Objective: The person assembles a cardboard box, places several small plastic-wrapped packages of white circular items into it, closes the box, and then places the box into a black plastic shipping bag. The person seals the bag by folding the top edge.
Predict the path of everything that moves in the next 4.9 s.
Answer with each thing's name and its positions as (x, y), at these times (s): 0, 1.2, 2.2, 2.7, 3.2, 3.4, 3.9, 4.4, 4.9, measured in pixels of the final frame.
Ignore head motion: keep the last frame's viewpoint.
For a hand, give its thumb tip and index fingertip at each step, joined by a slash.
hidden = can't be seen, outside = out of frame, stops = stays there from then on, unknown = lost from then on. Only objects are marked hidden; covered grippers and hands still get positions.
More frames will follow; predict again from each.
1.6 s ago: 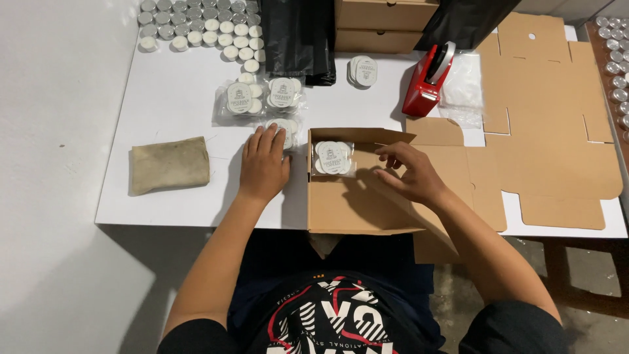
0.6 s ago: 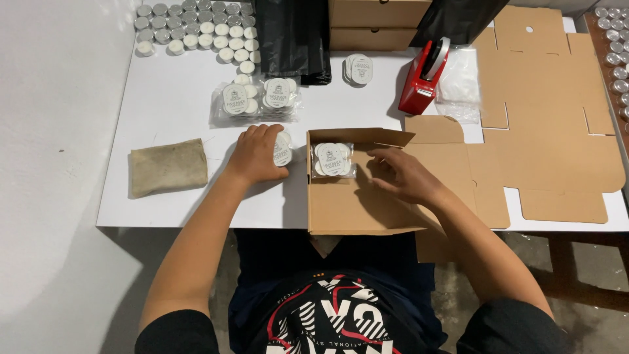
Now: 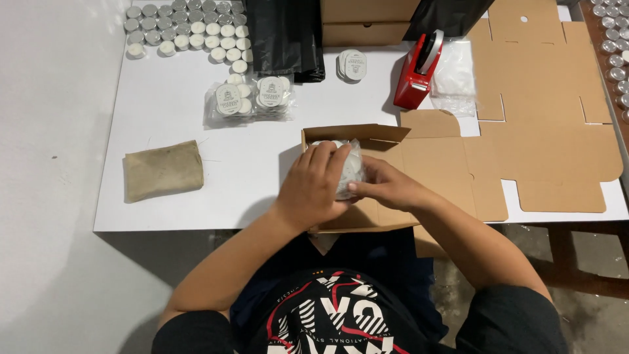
plastic pack of white tealights: (344, 170) (329, 206) stops
plastic pack of white tealights: (231, 101) (231, 101) (231, 101) (231, 101) (231, 101) (231, 101) (234, 103) (233, 102) (265, 98)
left hand: (338, 197)/(348, 146) (310, 180)/(301, 163) (310, 180)/(301, 162) (310, 181)/(300, 163) (311, 181)/(300, 164) (310, 182)/(299, 165) (241, 128)/(244, 83) (237, 125)/(238, 88) (280, 118)/(273, 85)
right hand: (349, 180)/(337, 162) (342, 165)/(361, 168) (344, 153)/(344, 141) (331, 157)/(340, 141) (336, 174)/(334, 157) (358, 184)/(357, 170) (392, 184)/(385, 172) (389, 185)/(384, 171) (387, 178)/(380, 157)

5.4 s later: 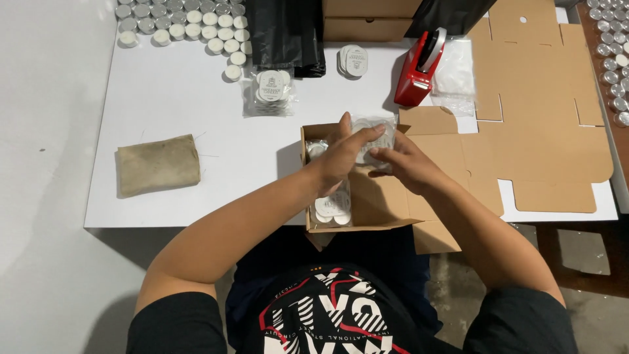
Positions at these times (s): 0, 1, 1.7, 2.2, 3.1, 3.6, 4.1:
plastic pack of white tealights: (372, 142) (360, 156) stops
plastic pack of white tealights: (271, 88) (271, 88) (271, 88) (277, 98) (346, 159) (349, 145) (348, 149)
left hand: (391, 127)/(348, 110) (309, 159)/(295, 146) (290, 120)/(275, 94) (273, 118)/(274, 83) (325, 177)/(339, 143) (355, 166)/(328, 135) (350, 149)/(320, 115)
right hand: (371, 150)/(369, 135) (360, 172)/(377, 135) (387, 162)/(397, 129) (397, 165)/(410, 132) (389, 172)/(403, 132) (385, 176)/(394, 140) (353, 182)/(350, 151)

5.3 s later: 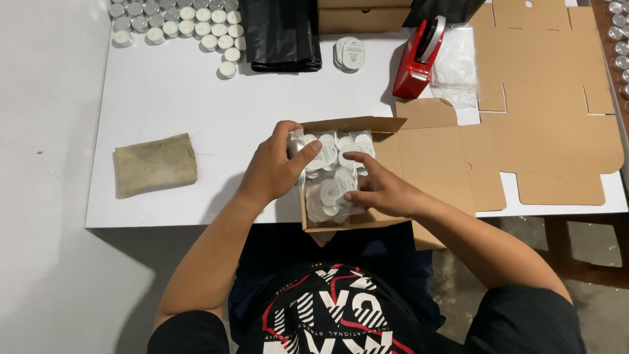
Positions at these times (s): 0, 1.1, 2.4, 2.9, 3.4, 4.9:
plastic pack of white tealights: (339, 187) (334, 186) (359, 198) (369, 193) stops
left hand: (320, 145)/(301, 135) (316, 163)/(307, 167) (308, 180)/(295, 168) (305, 180)/(294, 169) (304, 179)/(293, 169) (360, 136)/(372, 102)
right hand: (348, 195)/(344, 160) (336, 197)/(332, 165) (364, 202)/(379, 202) (362, 164)/(374, 142) (381, 152)/(388, 143) (392, 214)/(403, 191)

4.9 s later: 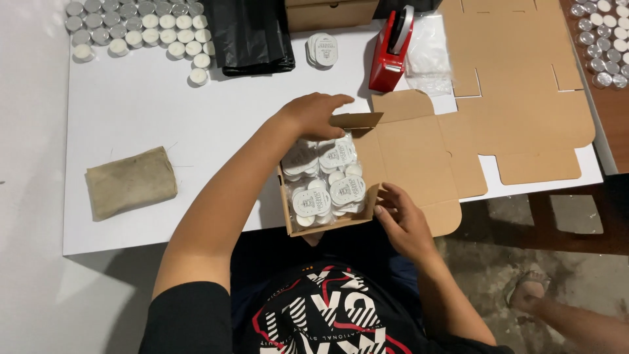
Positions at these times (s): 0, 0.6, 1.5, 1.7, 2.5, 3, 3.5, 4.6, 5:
brown cardboard box with lid: (336, 177) (329, 179) (325, 179) (324, 180) (324, 178) (304, 153) (297, 146) (292, 151) (293, 153)
left hand: (339, 133)/(348, 98) (364, 147)/(346, 146) (358, 185)/(347, 167) (357, 186)/(347, 168) (349, 182)/(340, 166) (334, 124)/(308, 116) (242, 91)/(212, 69) (236, 93)/(236, 115) (236, 105)/(242, 83)
right hand: (377, 208)/(387, 183) (354, 207)/(347, 179) (454, 176)/(492, 169) (461, 177)/(490, 170) (430, 205)/(420, 191) (397, 96)/(367, 68) (366, 91)/(337, 69) (349, 61)/(339, 33) (350, 74)/(340, 60)

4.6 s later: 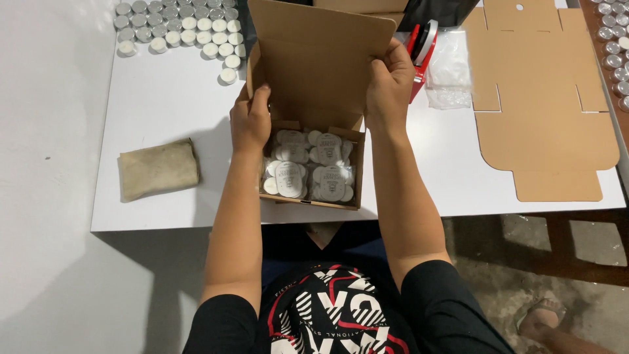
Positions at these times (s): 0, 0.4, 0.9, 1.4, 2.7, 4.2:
brown cardboard box with lid: (313, 149) (313, 151) (315, 156) (317, 160) (317, 182) (316, 164)
left hand: (265, 91)/(264, 111) (265, 101)/(271, 82) (272, 108)/(272, 96) (238, 115)/(277, 97) (279, 162)/(276, 149) (288, 210)/(272, 139)
right hand: (374, 67)/(368, 40) (375, 79)/(366, 65) (381, 114)/(372, 82) (400, 136)/(375, 104) (378, 193)/(362, 146) (348, 190)/(357, 163)

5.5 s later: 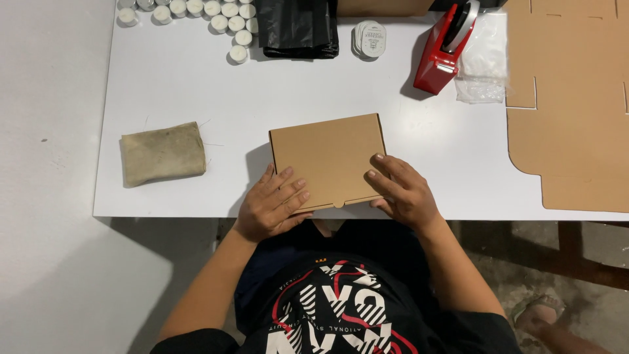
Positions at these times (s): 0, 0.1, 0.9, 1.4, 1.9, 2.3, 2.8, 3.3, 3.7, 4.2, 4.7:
brown cardboard box with lid: (328, 163) (329, 164) (334, 156) (338, 134) (339, 132) (336, 127) (335, 126) (334, 128) (334, 127) (335, 125) (333, 132)
left hand: (312, 215)/(312, 197) (314, 215)/(313, 197) (324, 195)/(275, 136) (319, 175)/(294, 118) (318, 175)/(311, 137) (312, 169)/(307, 133) (307, 150)/(280, 106) (309, 152)/(299, 125) (308, 152)/(299, 127) (304, 116)/(284, 84) (284, 114)/(271, 88)
right hand: (368, 204)/(366, 172) (367, 206)/(366, 174) (376, 172)/(395, 135) (381, 160)/(401, 139) (314, 202)/(319, 188) (359, 222)/(361, 218) (378, 162)/(400, 130) (337, 162)/(336, 152) (338, 165)/(337, 152) (380, 117)/(398, 92) (398, 119)/(393, 97)

